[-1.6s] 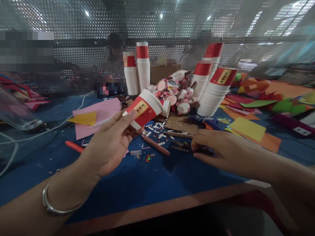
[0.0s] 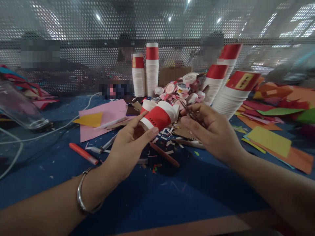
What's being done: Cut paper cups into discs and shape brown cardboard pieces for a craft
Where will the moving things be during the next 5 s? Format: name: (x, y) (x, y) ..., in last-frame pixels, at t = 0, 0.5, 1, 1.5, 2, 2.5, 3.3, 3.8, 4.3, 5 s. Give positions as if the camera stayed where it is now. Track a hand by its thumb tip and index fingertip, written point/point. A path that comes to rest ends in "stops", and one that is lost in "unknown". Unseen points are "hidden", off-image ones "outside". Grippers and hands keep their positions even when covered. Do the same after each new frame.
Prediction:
red and white paper cup with gold emblem: (159, 118) (160, 114) (159, 116) (164, 117) (162, 116) (171, 114) (175, 117) stops
small dark thread snips: (188, 112) (171, 134) (169, 136) (174, 136) (176, 136) (181, 134) (180, 136) (181, 138) (183, 139) (176, 137)
left hand: (161, 127)/(156, 112) (166, 131)/(146, 119) (163, 133)/(147, 116) (164, 133)/(152, 113) (162, 134)/(150, 112) (168, 138)/(154, 117) (174, 139)/(157, 126) (176, 139)/(159, 126) unknown
right hand: (180, 120)/(180, 118) (171, 135)/(175, 149) (168, 130)/(169, 148) (173, 128)/(174, 148) (172, 132)/(173, 149) (179, 124)/(177, 146) (176, 128)/(178, 148) (178, 130)/(179, 150) (178, 131)/(181, 150) (173, 132)/(180, 152)

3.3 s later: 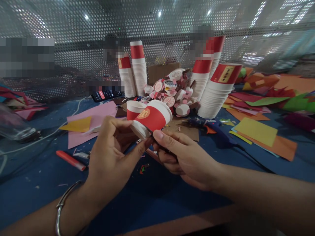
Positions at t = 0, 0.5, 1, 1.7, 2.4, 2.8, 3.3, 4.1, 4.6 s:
right hand: (150, 131)/(157, 150) (151, 133)/(158, 152) (151, 134)/(159, 152) (149, 134)/(159, 153) (146, 134)/(162, 152) (147, 136)/(162, 155) (149, 134)/(162, 157) (151, 135)/(161, 156) (146, 135)/(162, 155)

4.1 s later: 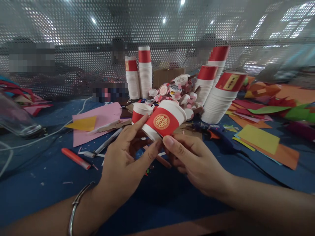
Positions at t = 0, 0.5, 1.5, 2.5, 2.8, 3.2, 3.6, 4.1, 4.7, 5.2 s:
left hand: (162, 140)/(154, 115) (157, 133)/(156, 115) (161, 142)/(156, 116) (162, 142)/(158, 115) (163, 143)/(159, 115) (163, 144)/(159, 115) (161, 132)/(163, 118) (160, 133)/(161, 117) (160, 137)/(157, 114) (161, 133)/(156, 113)
right hand: (163, 135)/(170, 157) (160, 135)/(171, 156) (165, 136)/(177, 159) (165, 137)/(173, 159) (165, 137)/(173, 159) (165, 137)/(174, 160) (163, 131)/(172, 152) (161, 135)/(171, 155) (163, 135)/(174, 156) (163, 132)/(172, 153)

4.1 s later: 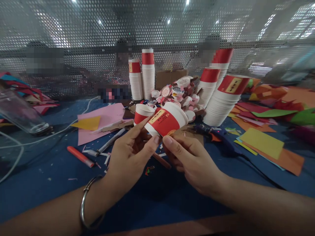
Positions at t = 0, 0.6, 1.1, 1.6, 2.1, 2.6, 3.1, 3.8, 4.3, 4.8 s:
left hand: (161, 135)/(162, 119) (160, 138)/(159, 116) (161, 135)/(157, 115) (162, 137)/(151, 126) (164, 145)/(153, 130) (159, 130)/(154, 119) (163, 136)/(162, 120) (163, 138)/(161, 118) unknown

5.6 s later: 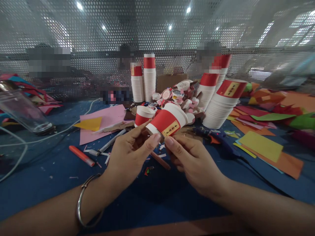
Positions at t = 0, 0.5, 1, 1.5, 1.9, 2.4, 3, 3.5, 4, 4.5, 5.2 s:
red and white paper cup with gold emblem: (166, 121) (167, 121) (166, 118) (166, 121) (167, 120) (168, 120) (166, 118) (167, 119) (166, 119) (165, 127) (157, 135)
small dark thread snips: (164, 142) (164, 142) (163, 141) (163, 143) (164, 142) (164, 143) (162, 141) (162, 141) (163, 141) (166, 136) (171, 134)
white paper cup bottom disc: hidden hidden hidden hidden hidden hidden hidden hidden hidden (154, 134) (139, 132)
left hand: (161, 134)/(166, 125) (162, 139)/(160, 119) (158, 133)/(153, 117) (162, 139)/(153, 128) (162, 136)/(154, 123) (164, 139)/(155, 119) (160, 134)/(151, 122) (161, 139)/(150, 128) (162, 142)/(151, 131) (163, 140)/(152, 129) (137, 125)/(142, 125)
right hand: (163, 135)/(172, 155) (165, 136)/(173, 156) (163, 136)/(174, 157) (163, 137)/(173, 157) (163, 135)/(172, 155) (163, 137)/(170, 155) (163, 136)/(171, 156) (162, 136)/(172, 156) (162, 137)/(170, 155) (167, 132)/(172, 151) (161, 136)/(165, 135)

